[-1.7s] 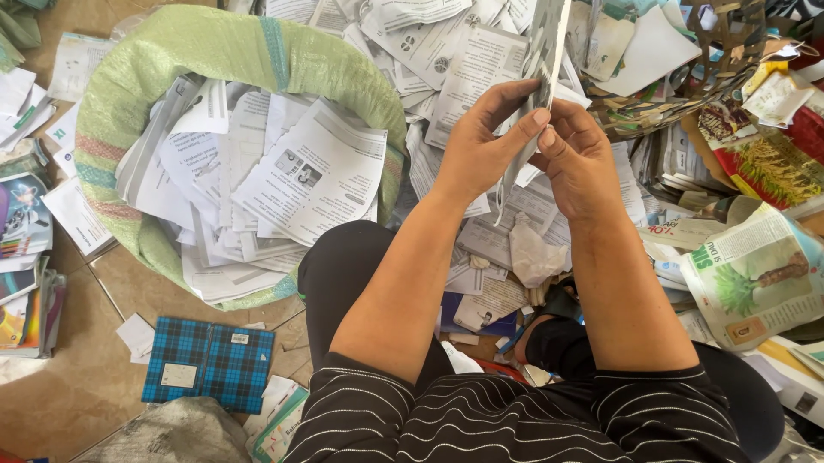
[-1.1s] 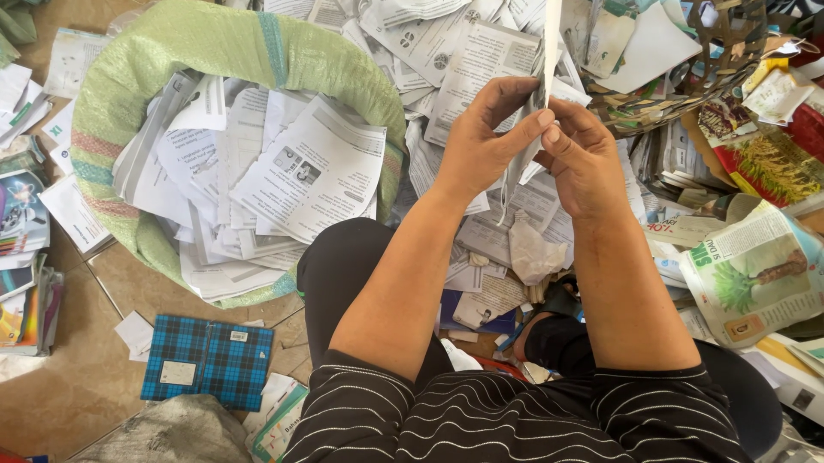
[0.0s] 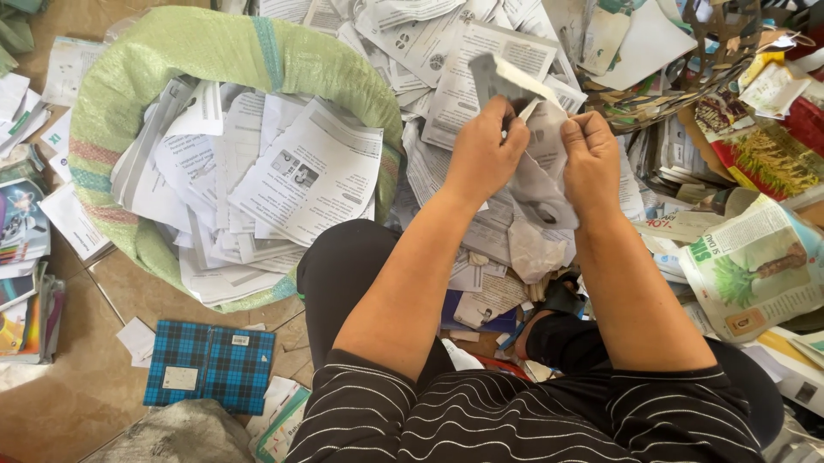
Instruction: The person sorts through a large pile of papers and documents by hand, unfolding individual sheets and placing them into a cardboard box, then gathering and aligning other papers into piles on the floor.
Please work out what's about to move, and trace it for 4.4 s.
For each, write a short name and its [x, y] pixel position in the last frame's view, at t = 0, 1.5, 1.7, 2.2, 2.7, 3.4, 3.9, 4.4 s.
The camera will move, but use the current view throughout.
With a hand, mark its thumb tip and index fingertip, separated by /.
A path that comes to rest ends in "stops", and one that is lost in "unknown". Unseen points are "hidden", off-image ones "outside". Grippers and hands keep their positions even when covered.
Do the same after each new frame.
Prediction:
printed worksheets with fraction diagrams: [534, 139] [758, 124] [636, 169] [591, 207] [556, 210] [577, 203] [511, 110] hidden
left hand: [521, 120]/[512, 121] [481, 104]/[493, 63] [529, 128]/[525, 110] [548, 138]/[538, 151] [561, 161]/[532, 167] [545, 135]/[526, 141] [471, 106]/[461, 90] [466, 105]/[458, 88]
right hand: [566, 121]/[561, 130] [792, 174]/[797, 173] [683, 175]/[683, 169] [680, 175]/[672, 169] [605, 217]/[598, 194] [611, 194]/[609, 174] [547, 62]/[550, 39] unknown

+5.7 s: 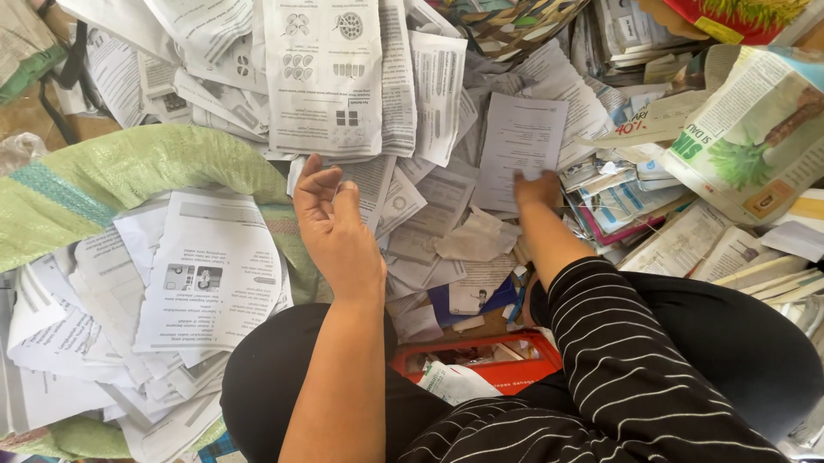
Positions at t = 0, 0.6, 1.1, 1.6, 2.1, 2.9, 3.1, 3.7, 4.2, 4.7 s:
white text booklet: [521, 148] [522, 154] [562, 137] [475, 181] [427, 227] [462, 165] [465, 138] [242, 318] outside [145, 458]
left hand: [349, 189]/[334, 175] [364, 183]/[351, 169] [396, 184]/[388, 168] [394, 191]/[408, 174] [420, 179]/[453, 173] [361, 148]/[398, 157] [358, 132]/[389, 139] [258, 452]/[220, 370] outside outside
right hand: [504, 173]/[528, 172] [530, 187]/[538, 185] [595, 130]/[602, 123] [561, 218]/[540, 206] [488, 259]/[466, 251] [536, 209]/[502, 194] [507, 243]/[505, 176] [320, 343]/[292, 300] [283, 381]/[269, 366] [425, 198]/[416, 189]

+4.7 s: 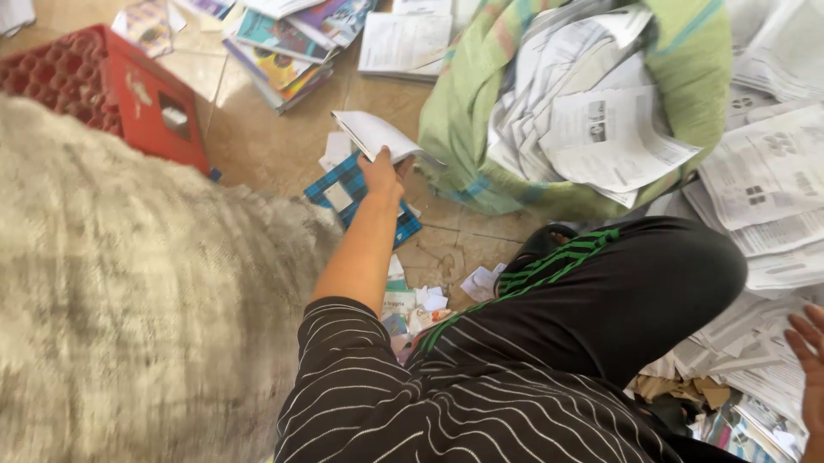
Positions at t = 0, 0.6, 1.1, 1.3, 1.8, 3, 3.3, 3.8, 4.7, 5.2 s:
white text booklet: [380, 135] [557, 162] stops
left hand: [384, 147]/[369, 147] [441, 78]/[432, 64] [817, 372]/outside [698, 364]/[716, 356] [655, 337]/[667, 324] [686, 305]/[695, 292] [703, 318]/[713, 305] outside outside outside
right hand: [815, 336]/[808, 324] [729, 406]/[726, 393] [736, 430]/[736, 416] [758, 433]/[762, 424] outside outside outside outside outside [822, 413]/outside

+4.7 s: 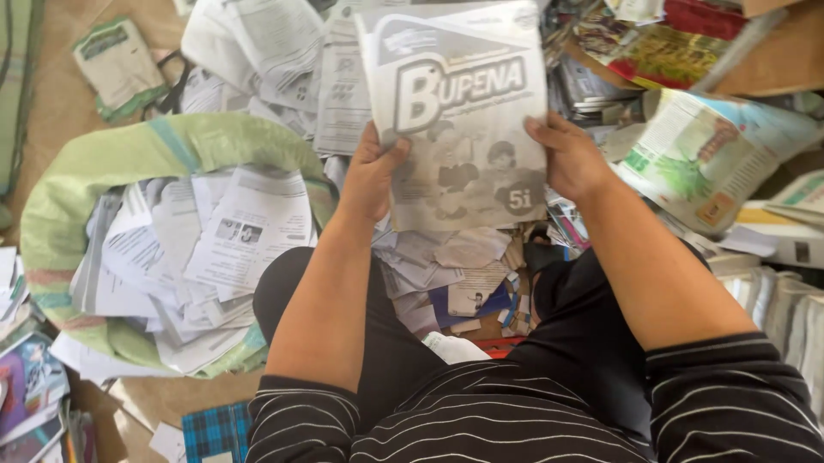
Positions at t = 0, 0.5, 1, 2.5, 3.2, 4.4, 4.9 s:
grey BUPENA workbook: [457, 116] [470, 147] [475, 155] [482, 167] [483, 167] [472, 131] [485, 127]
left hand: [407, 143]/[402, 113] [480, 163]/[469, 140] [461, 160]/[474, 145] [483, 179]/[475, 162] [438, 145]/[424, 140] [364, 124]/[366, 118] [306, 117]/[318, 115]
right hand: [534, 116]/[513, 108] [482, 176]/[481, 156] [474, 184]/[498, 137] [483, 161]/[488, 154] [539, 121]/[594, 60] [602, 109]/[617, 91] [646, 114]/[660, 98]

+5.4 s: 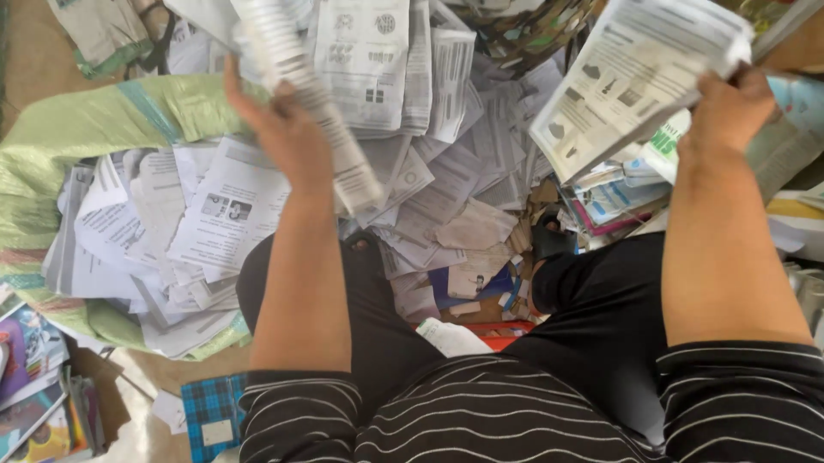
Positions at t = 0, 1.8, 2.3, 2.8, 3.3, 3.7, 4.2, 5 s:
grey BUPENA workbook: [309, 103] [419, 109] [420, 117] [456, 128] [478, 111] [485, 87] [510, 143] [509, 186]
stained loose page: hidden hidden [565, 170] [539, 234] stops
left hand: [277, 93]/[238, 69] [341, 92]/[332, 87] [385, 110]/[394, 79] [450, 148]/[437, 76] [384, 129]/[359, 62] [396, 133]/[381, 53] [423, 156]/[450, 87] [490, 165]/[481, 151]

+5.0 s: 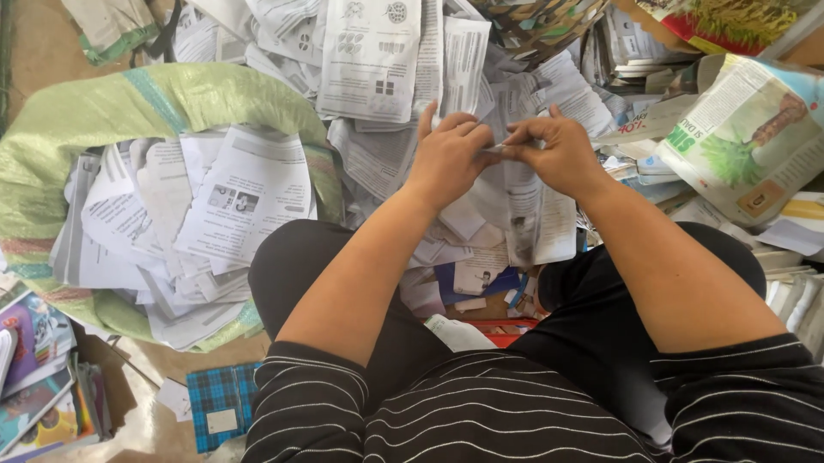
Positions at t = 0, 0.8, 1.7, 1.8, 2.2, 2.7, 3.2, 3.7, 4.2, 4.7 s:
grey BUPENA workbook: [512, 180] [506, 160] [552, 133] [554, 133] [541, 146] [660, 120] [529, 125] [551, 74] [531, 115] [465, 162]
left hand: [494, 158]/[485, 143] [477, 125]/[467, 122] [414, 102]/[400, 104] [408, 97]/[395, 98] [379, 91]/[373, 95] [339, 74]/[334, 70] [450, 125]/[453, 115] [524, 201]/[496, 154] [496, 142]/[485, 150] [492, 159]/[478, 160]
right hand: [508, 152]/[511, 148] [548, 97]/[550, 101] [681, 77]/[686, 78] [677, 80]/[681, 76] [724, 88]/[750, 75] [748, 78]/[750, 75] [624, 66]/[628, 64] [627, 55]/[614, 50] [541, 88]/[547, 96] [496, 137]/[491, 147]

